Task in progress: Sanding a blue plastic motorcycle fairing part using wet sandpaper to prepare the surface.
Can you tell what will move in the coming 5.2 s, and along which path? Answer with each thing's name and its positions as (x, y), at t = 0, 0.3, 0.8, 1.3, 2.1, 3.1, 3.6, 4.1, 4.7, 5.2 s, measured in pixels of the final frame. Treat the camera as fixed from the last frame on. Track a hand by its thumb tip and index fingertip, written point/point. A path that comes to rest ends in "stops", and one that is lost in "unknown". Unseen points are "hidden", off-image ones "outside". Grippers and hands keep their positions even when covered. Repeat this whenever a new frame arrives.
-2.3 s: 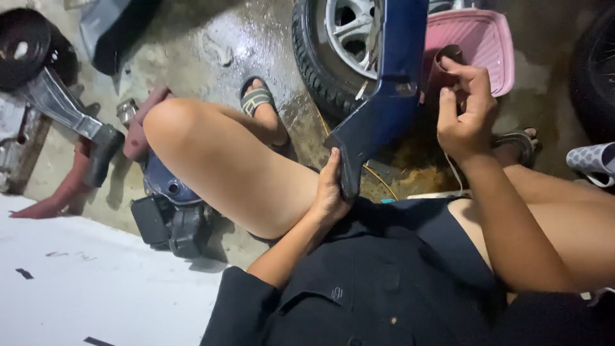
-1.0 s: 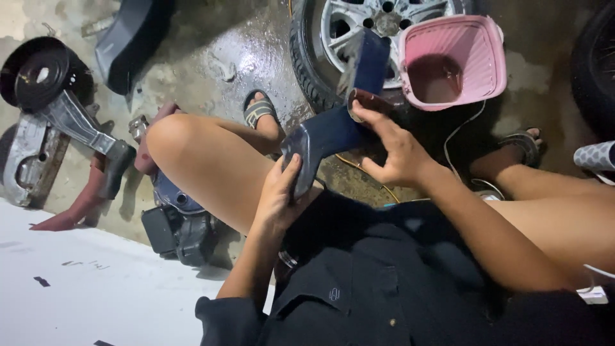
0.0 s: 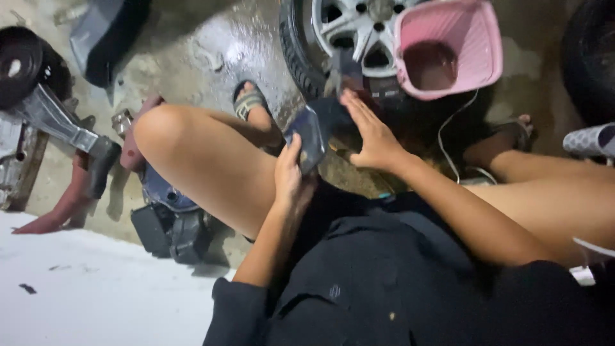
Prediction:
blue plastic fairing part: (332, 106) (335, 105) (336, 105) (335, 106) (336, 105) (335, 105) (329, 100) (329, 108) (339, 107) (350, 90)
reddish-brown sandpaper: (356, 94) (362, 95) (361, 94) (363, 96) (364, 96) (358, 112) (353, 107) (352, 112) (371, 100) (379, 87)
right hand: (353, 153)/(339, 100) (359, 158)/(348, 102) (360, 160)/(347, 103) (363, 159)/(348, 105) (365, 161)/(352, 108) (347, 170)/(340, 117) (347, 169)/(333, 114) (349, 177)/(336, 121) (362, 161)/(355, 108) (382, 111)/(377, 74)

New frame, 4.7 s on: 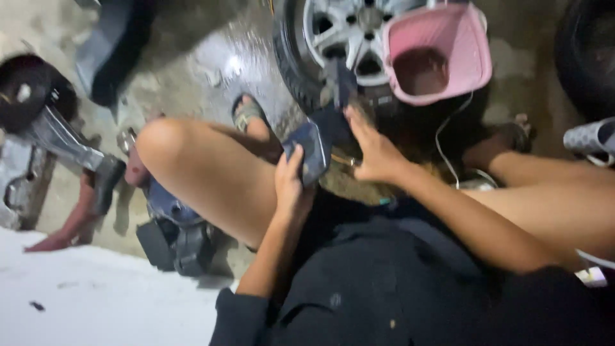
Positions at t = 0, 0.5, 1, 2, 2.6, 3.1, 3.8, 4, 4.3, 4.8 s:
blue plastic fairing part: (330, 115) (338, 99) (361, 88) (320, 113) (320, 112) (320, 111) (318, 112) (322, 111) (318, 111) (316, 112)
reddish-brown sandpaper: (361, 107) (367, 94) (405, 76) (348, 121) (349, 108) (349, 107) (347, 111) (356, 103) (349, 106) (346, 109)
left hand: (301, 141)/(302, 139) (297, 139)/(300, 143) (293, 153)/(302, 151) (300, 137)/(300, 151) (300, 137)/(301, 150) (301, 134)/(302, 147) (299, 136)/(301, 151) (301, 134)/(304, 148) stops
right hand: (357, 167)/(346, 116) (372, 118)/(364, 82) (402, 95)/(405, 64) (359, 152)/(329, 131) (352, 149)/(332, 115) (349, 130)/(333, 116) (340, 137)/(329, 124) (334, 162)/(336, 115) (339, 182)/(325, 118) (338, 183)/(325, 122)

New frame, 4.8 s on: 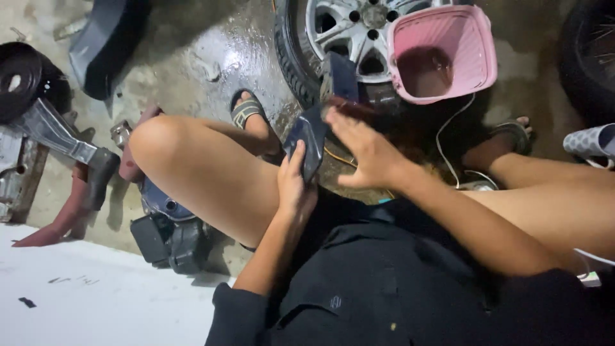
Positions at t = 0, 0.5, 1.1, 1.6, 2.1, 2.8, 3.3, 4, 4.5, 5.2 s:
blue plastic fairing part: (319, 111) (322, 111) (323, 115) (322, 115) (326, 114) (332, 107) stops
reddish-brown sandpaper: (349, 109) (350, 108) (347, 109) (346, 107) (355, 108) (362, 97) (362, 95) (361, 94) (373, 85) (365, 98)
right hand: (339, 184)/(327, 121) (326, 191)/(330, 119) (329, 152)/(328, 120) (327, 157)/(326, 117) (328, 157)/(335, 117) (339, 126)/(344, 104) (345, 117)/(345, 102) (351, 115)/(345, 100) (376, 88)/(373, 82) (374, 140)/(355, 108)

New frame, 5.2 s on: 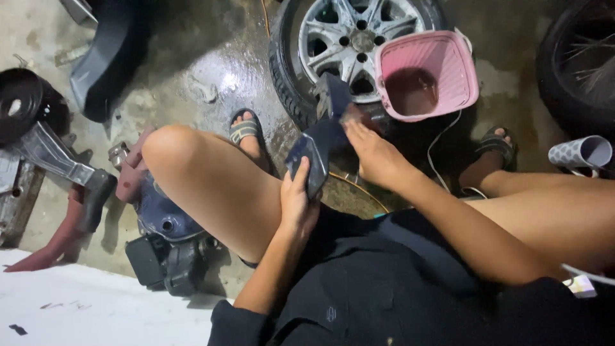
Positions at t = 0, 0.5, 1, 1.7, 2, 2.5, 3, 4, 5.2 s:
blue plastic fairing part: (329, 127) (330, 127) (330, 128) (330, 129) (332, 123) (364, 96) (363, 97) (325, 126) (329, 130)
reddish-brown sandpaper: (357, 117) (357, 116) (356, 120) (352, 129) (365, 113) (401, 98) (399, 104) (358, 120) (361, 130)
left hand: (306, 152)/(305, 168) (308, 148)/(307, 161) (314, 145)/(312, 157) (312, 150)/(313, 166) (330, 171)/(308, 153) (286, 171)/(300, 147) (284, 177)/(307, 153) (304, 149)/(304, 166) (312, 147)/(307, 164)
right hand: (367, 157)/(347, 127) (368, 158)/(347, 125) (359, 156)/(343, 131) (359, 167)/(339, 139) (369, 139)/(348, 122) (399, 107)/(387, 84) (397, 113)/(385, 90) (361, 150)/(340, 134) (362, 159)/(347, 139)

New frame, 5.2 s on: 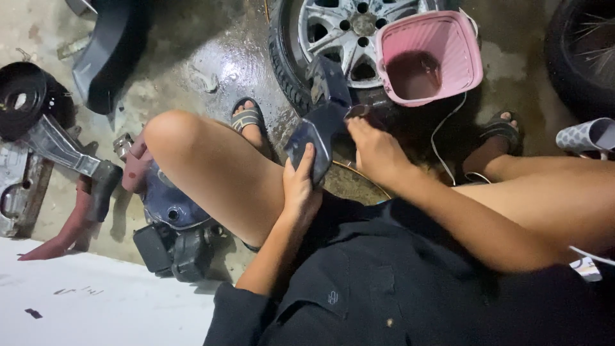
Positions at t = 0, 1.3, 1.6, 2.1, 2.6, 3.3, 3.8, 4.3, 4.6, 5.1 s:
blue plastic fairing part: (329, 113) (348, 104) (353, 95) (349, 103) (346, 108) (350, 103) stops
reddish-brown sandpaper: (362, 114) (377, 100) (377, 89) (374, 94) (379, 107) (373, 116) (371, 116) (373, 117) (375, 114) (376, 90)
left hand: (312, 131)/(307, 149) (323, 116)/(325, 134) (328, 101)/(314, 114) (344, 158)/(319, 118) (346, 159)/(326, 123) (350, 149)/(327, 120) (349, 150)/(325, 121) (352, 149)/(330, 119) (351, 155)/(329, 121) (345, 140)/(323, 117)
right hand: (363, 144)/(348, 124) (373, 128)/(363, 108) (377, 113)/(365, 96) (373, 119)/(361, 102) (374, 137)/(363, 111) (371, 152)/(358, 119) (368, 157)/(354, 119) (366, 165)/(355, 120) (371, 147)/(362, 119) (391, 113)/(370, 96)

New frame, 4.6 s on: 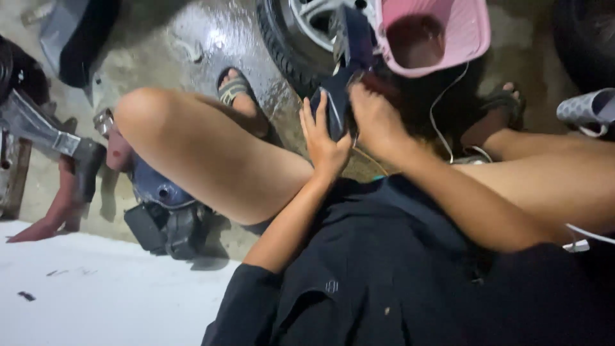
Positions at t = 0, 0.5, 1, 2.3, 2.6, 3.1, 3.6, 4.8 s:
reddish-brown sandpaper: (373, 85) (374, 58) (368, 75) (366, 75) (366, 68) (363, 68) (364, 63) (358, 62)
left hand: (347, 130)/(323, 93) (340, 114)/(316, 88) (343, 116)/(317, 92) (337, 136)/(317, 87) (339, 138)/(318, 91) (343, 129)/(320, 92) (340, 130)/(323, 91) (344, 119)/(318, 90)
right hand: (367, 121)/(359, 90) (390, 84)/(368, 64) (371, 109)/(352, 84) (369, 114)/(347, 87) (378, 108)/(350, 80) (378, 105)/(345, 84) (387, 77)/(360, 71) (363, 110)/(337, 78)

